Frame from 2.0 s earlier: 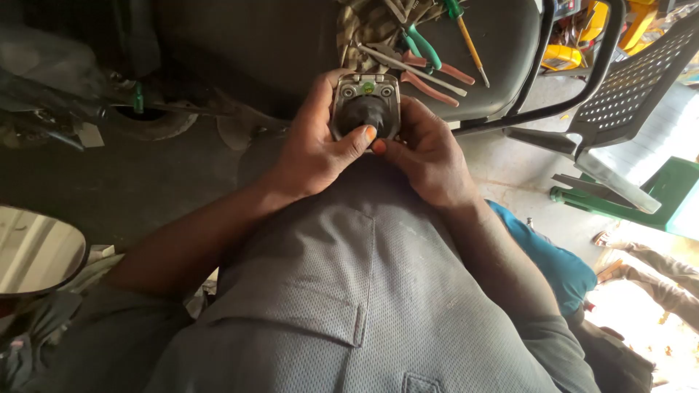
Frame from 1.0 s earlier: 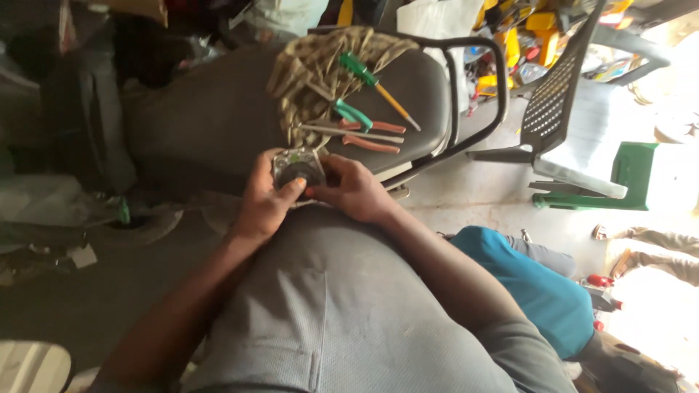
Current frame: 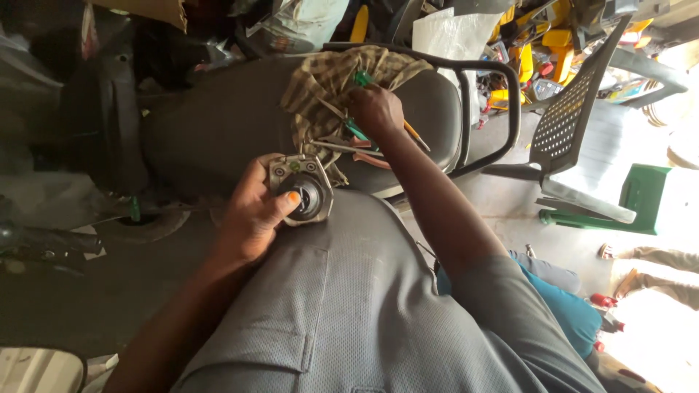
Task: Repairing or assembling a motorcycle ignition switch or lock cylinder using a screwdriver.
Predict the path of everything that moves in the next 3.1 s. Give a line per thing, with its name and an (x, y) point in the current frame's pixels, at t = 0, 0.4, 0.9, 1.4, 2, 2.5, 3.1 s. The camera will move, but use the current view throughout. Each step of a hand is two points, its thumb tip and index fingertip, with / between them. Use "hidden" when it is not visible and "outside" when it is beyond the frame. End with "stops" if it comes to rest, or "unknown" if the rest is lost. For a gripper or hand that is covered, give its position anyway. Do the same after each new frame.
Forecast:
silver metal lock cap body: (300, 189) (301, 186) (297, 194) (326, 176) (325, 184) (327, 186) (314, 179)
black round lock cover: (301, 195) (299, 195) (294, 201) (334, 194) (339, 199) (367, 180) (438, 107)
left hand: (292, 196)/(292, 163) (287, 197)/(294, 159) (284, 200)/(289, 167) (330, 195)/(325, 148) (291, 163)/(325, 154) (297, 166)/(320, 148) (306, 193)/(304, 141)
right hand: (348, 100)/(348, 98) (355, 100)/(356, 100) (363, 116)/(365, 109) (330, 227)/(334, 175) (330, 220)/(336, 179) (390, 183)/(367, 156) (439, 96)/(442, 92)

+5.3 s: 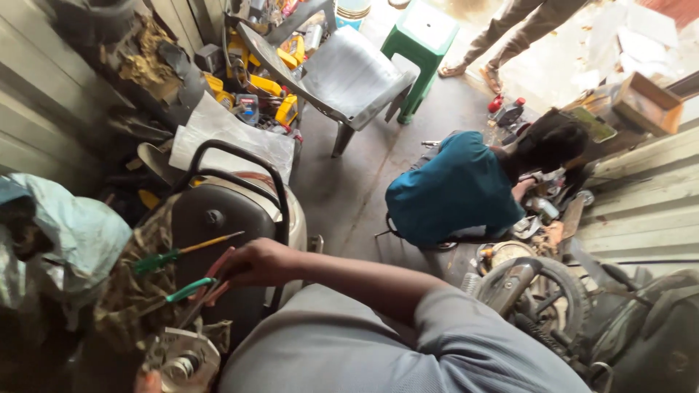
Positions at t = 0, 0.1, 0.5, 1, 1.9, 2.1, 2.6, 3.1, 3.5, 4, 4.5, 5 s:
silver metal lock cap body: hidden hidden (170, 339) (148, 357) (144, 368) (143, 369) (131, 377) (134, 376) (143, 370) (144, 368) (143, 368) (152, 360)
small metal lock pin: hidden hidden (244, 303) (218, 324) (213, 340) (212, 340) (177, 365) (162, 375) (157, 376) (155, 375) (149, 380) (143, 382)
right hand: (233, 281)/(221, 273) (243, 294)/(233, 285) (247, 302)/(240, 295) (223, 327)/(217, 319) (217, 341)/(211, 334) (216, 341)/(209, 337) (193, 364)/(175, 358) (171, 372)/(159, 364) (167, 374)/(154, 367) (165, 375)/(153, 367) (158, 376)/(146, 370) (154, 378)/(139, 374)

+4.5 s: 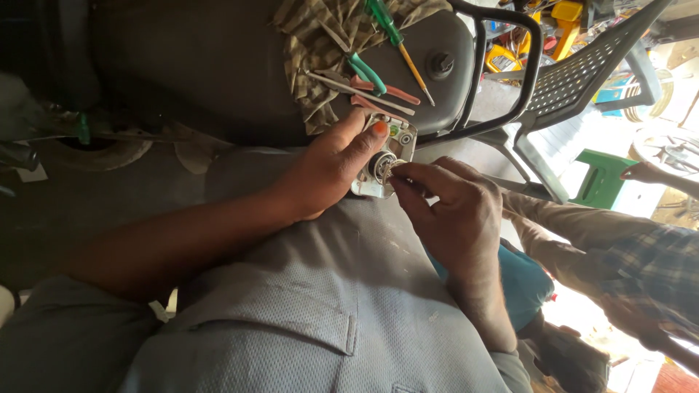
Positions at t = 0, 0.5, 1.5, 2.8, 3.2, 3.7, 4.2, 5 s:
silver metal lock cap body: (383, 156) (381, 155) (382, 164) (357, 167) (342, 164) (334, 157) (343, 151) (341, 151)
black round lock cover: (440, 64) (440, 64) (440, 64) (440, 64) (440, 64) (440, 64) (484, 98) (426, 162)
left hand: (379, 126)/(394, 104) (375, 121)/(393, 106) (376, 136)/(390, 136) (342, 156)/(352, 143) (336, 152)/(343, 132) (327, 143)/(336, 123) (325, 118)/(346, 116) (327, 114)/(352, 114)
right hand: (396, 181)/(399, 167) (397, 179)/(398, 164) (392, 184)/(416, 135) (467, 124)/(470, 113) (424, 114)/(427, 112) (461, 98)/(478, 84) (485, 84)/(491, 78) (459, 139)/(408, 132)

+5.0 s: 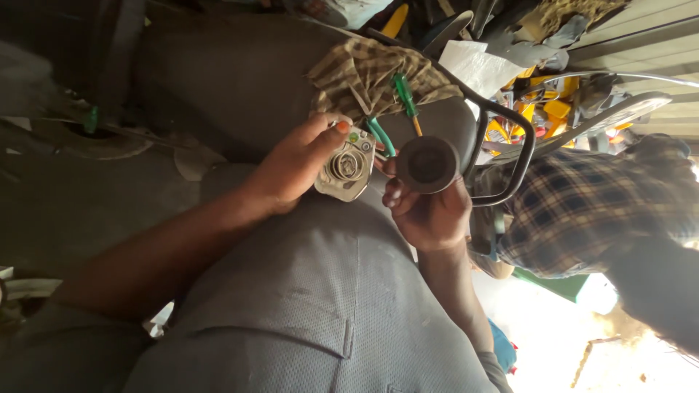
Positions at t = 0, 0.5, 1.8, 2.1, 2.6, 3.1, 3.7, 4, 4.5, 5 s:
silver metal lock cap body: (346, 162) (342, 160) (344, 154) (344, 153) (344, 161) (345, 164) (356, 150) (355, 158) (341, 170) (330, 168)
black round lock cover: (427, 165) (448, 164) (397, 161) (382, 164) (352, 167) (368, 173) (540, 191) (472, 185) hidden hidden
left hand: (340, 125)/(359, 131) (333, 121)/(351, 124) (344, 123)/(351, 114) (346, 120)/(354, 114) (355, 115)/(362, 125) (353, 114)/(367, 126) (357, 151)/(363, 109) (361, 161)/(366, 120) (353, 176)/(355, 135) (340, 171)/(343, 134)
right hand: (451, 163)/(408, 152) (449, 165)/(410, 150) (426, 155)/(420, 132) (421, 154)/(412, 133) (390, 156)/(395, 128) (385, 164)/(388, 134) (467, 165)/(443, 154) (395, 176)/(398, 160) (365, 174)/(360, 153) (355, 178)/(358, 157)

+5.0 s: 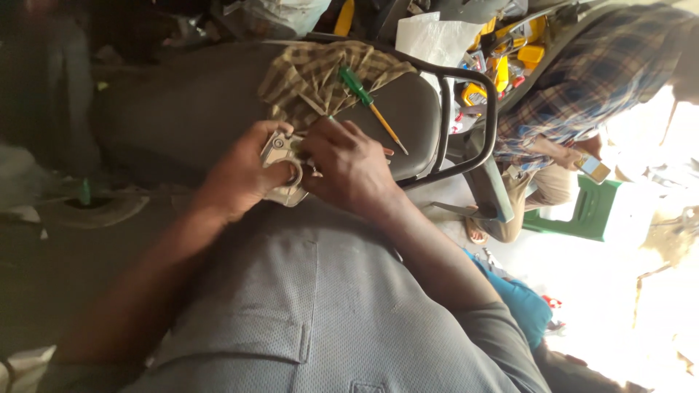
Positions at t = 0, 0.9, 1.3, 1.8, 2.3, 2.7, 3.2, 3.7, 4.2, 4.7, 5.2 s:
silver metal lock cap body: (284, 169) (268, 157) (269, 153) (275, 153) (280, 155) (278, 155) (283, 156) (289, 155) (291, 157) stops
black round lock cover: hidden hidden (383, 99) (355, 147) (289, 171) (289, 171) (293, 170) (290, 169) (290, 170) (293, 168) (332, 151)
left hand: (293, 171)/(291, 132) (246, 136)/(265, 115) (242, 129)/(265, 109) (249, 131)/(268, 104) (264, 137)/(280, 110) (274, 153)/(282, 109) (271, 150)/(282, 111) (298, 185)/(283, 108) (300, 188)/(290, 113) (307, 182)/(292, 112) (278, 136)/(297, 108)
right hand: (306, 174)/(304, 153) (342, 99)/(341, 89) (394, 80)/(383, 79) (385, 141)/(362, 119) (281, 200)/(291, 147) (285, 203)/(294, 146) (304, 197)/(296, 143) (308, 196)/(313, 123) (314, 181)/(302, 135) (314, 194)/(298, 154) (346, 168)/(341, 131)

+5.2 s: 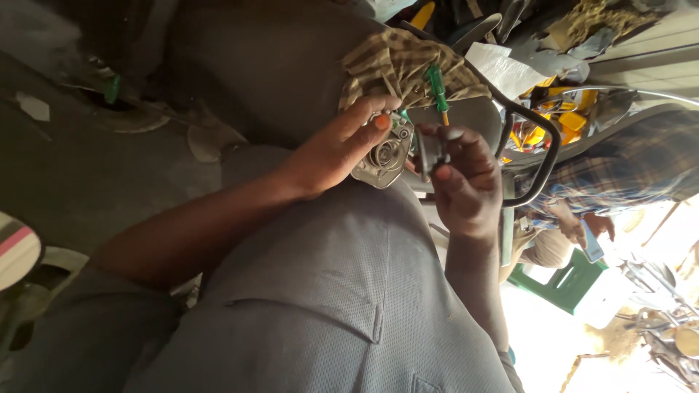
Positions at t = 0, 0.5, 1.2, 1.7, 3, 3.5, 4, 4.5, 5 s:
silver metal lock cap body: (382, 151) (375, 142) (377, 140) (382, 145) (343, 153) (349, 178) (377, 173) (376, 170) (382, 181)
black round lock cover: (428, 153) (390, 156) (385, 157) (379, 153) (343, 158) (349, 184) (375, 179) (372, 172) (368, 198)
left hand: (381, 126)/(397, 105) (380, 127)/(389, 96) (389, 155)/(388, 95) (389, 166)/(394, 115) (343, 157)/(343, 136) (344, 183)/(346, 156) (379, 185)/(378, 143) (377, 175)/(377, 135) (380, 206)/(385, 194)
right hand: (438, 172)/(442, 136) (389, 177)/(404, 135) (387, 180)/(398, 139) (392, 178)/(416, 129) (365, 165)/(362, 142) (437, 113)/(436, 109) (453, 97)/(457, 98) (428, 189)/(424, 190) (400, 213)/(396, 207)

